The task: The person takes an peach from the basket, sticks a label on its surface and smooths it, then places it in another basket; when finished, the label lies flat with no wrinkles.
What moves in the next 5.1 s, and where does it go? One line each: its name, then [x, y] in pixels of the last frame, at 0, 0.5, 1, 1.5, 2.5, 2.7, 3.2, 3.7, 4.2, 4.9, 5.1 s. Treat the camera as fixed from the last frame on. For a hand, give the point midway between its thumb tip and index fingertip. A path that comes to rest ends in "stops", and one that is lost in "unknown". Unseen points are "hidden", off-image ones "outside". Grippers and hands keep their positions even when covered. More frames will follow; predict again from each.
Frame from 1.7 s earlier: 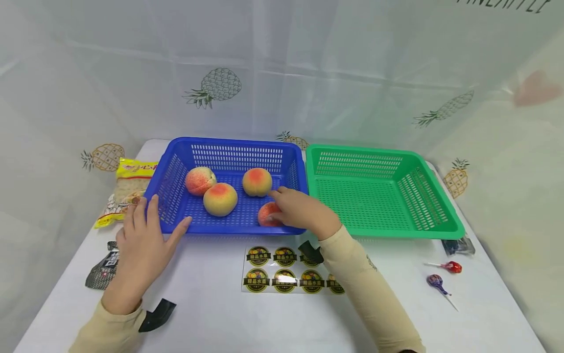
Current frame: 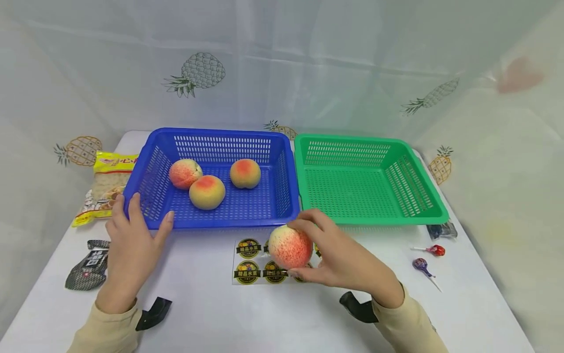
red speckled peach: [290, 247] [288, 311] [285, 299] stops
sheet of round stickers: [284, 262] [284, 262] [284, 262] [284, 262] [284, 262] [284, 262] [290, 257] [292, 256] [295, 257] [290, 255] [291, 256]
round black and gold label: [248, 248] [248, 248] [248, 248] [248, 248] [248, 248] [248, 248] [254, 246] [270, 244] [272, 248] [284, 236] [278, 233]
round black and gold label: [269, 247] [269, 247] [269, 247] [269, 247] [269, 247] [269, 247] [282, 245] hidden hidden [290, 251] [287, 249]
left hand: [146, 206] [149, 206] [149, 206] [150, 206] [218, 253] [233, 256] [247, 257] [262, 256] [267, 259] [257, 259] [251, 259]
right hand: [290, 254] [283, 311] [281, 300] [279, 303] [295, 277] [294, 275] [291, 268] [279, 256] [274, 257] [284, 237] [287, 234]

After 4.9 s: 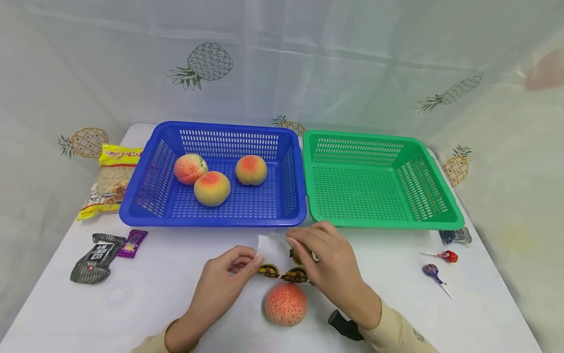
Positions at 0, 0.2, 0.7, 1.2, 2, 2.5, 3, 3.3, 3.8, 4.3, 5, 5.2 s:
red speckled peach: [285, 304] [285, 304] [285, 304] [285, 304] [289, 305] [275, 246] [279, 233] [279, 234] [278, 233] [280, 238] stops
round black and gold label: [289, 238] [284, 236] [289, 239] [297, 238] [300, 234] [310, 216] [299, 212] [289, 218] [285, 223] [285, 221] [296, 229] [293, 234]
round black and gold label: [295, 255] [292, 253] [283, 250] stops
left hand: [261, 262] [255, 261] [243, 257] [238, 257] [299, 314] [280, 241] [279, 218] [279, 216] [283, 218] [276, 217] [289, 230] [288, 233]
right hand: [289, 242] [293, 238] [299, 242] [307, 241] [312, 237] [324, 219] [304, 216] [297, 226] [286, 240] [278, 255] [293, 225] [297, 227]

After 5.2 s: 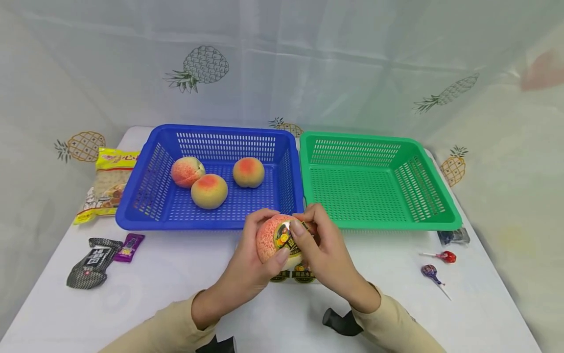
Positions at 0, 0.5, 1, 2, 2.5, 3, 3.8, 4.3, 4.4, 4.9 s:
red speckled peach: [279, 241] [281, 244] [273, 242] [334, 186] [348, 202] [341, 207] [331, 209] stops
round black and gold label: [289, 236] [287, 237] [281, 236] [348, 185] [355, 203] [345, 208] stops
left hand: [284, 235] [281, 232] [271, 224] [343, 187] [353, 203] [345, 210] [254, 173] [158, 196] [153, 198] [149, 204]
right hand: [293, 229] [305, 226] [290, 226] [451, 194] [445, 195] unknown

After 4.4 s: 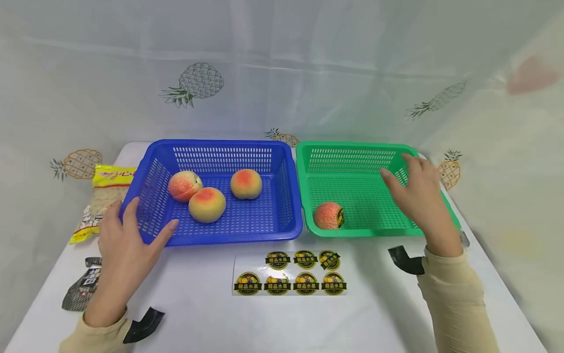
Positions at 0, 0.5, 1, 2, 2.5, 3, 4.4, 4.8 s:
yellow peach with red blush: [246, 184] [246, 184] [245, 185] [276, 214] [294, 287] [286, 316] stops
left hand: [150, 213] [146, 219] [146, 220] [147, 219] [147, 218] [147, 217] [260, 260] [263, 267]
right hand: [398, 163] [254, 171] [242, 178] [276, 217] [294, 292] [287, 321] [284, 268] [279, 271]

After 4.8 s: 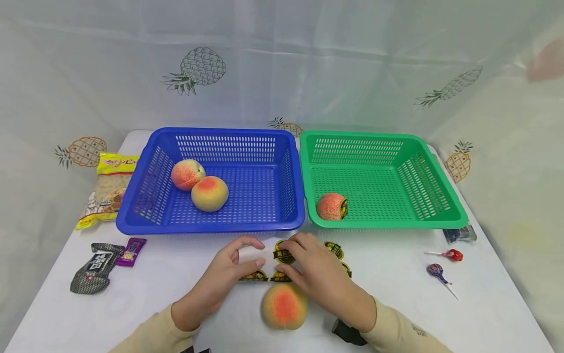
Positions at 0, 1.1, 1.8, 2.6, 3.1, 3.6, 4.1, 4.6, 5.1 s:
yellow peach with red blush: [285, 307] [285, 307] [285, 307] [287, 306] [286, 313] [280, 311] [275, 278] [278, 264] [275, 269]
round black and gold label: [283, 252] [285, 245] [299, 250] [314, 244] [313, 243] [307, 246] [302, 235] [294, 245] [290, 253]
left hand: [263, 258] [262, 252] [243, 245] [295, 316] [304, 328] [294, 321] [276, 269] [283, 255] [278, 262]
right hand: [279, 262] [287, 257] [307, 252] [324, 245] [324, 245] [319, 247] [318, 240] [305, 258] [291, 281]

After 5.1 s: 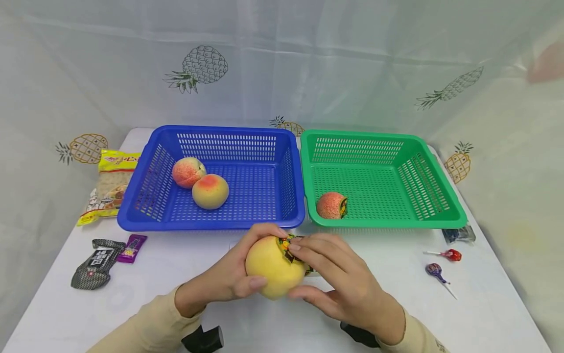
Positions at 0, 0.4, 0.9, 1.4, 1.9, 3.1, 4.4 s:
yellow peach with red blush: [275, 266] [277, 269] [281, 249] [288, 231] [290, 239] [314, 169] [334, 176]
round black and gold label: [290, 249] [290, 245] [297, 247] [293, 242] [293, 248] [326, 169] hidden
left hand: [278, 259] [273, 251] [279, 249] [283, 232] [288, 237] [322, 170] [337, 172]
right hand: [291, 277] [296, 287] [307, 231] [299, 223] [299, 229] unknown

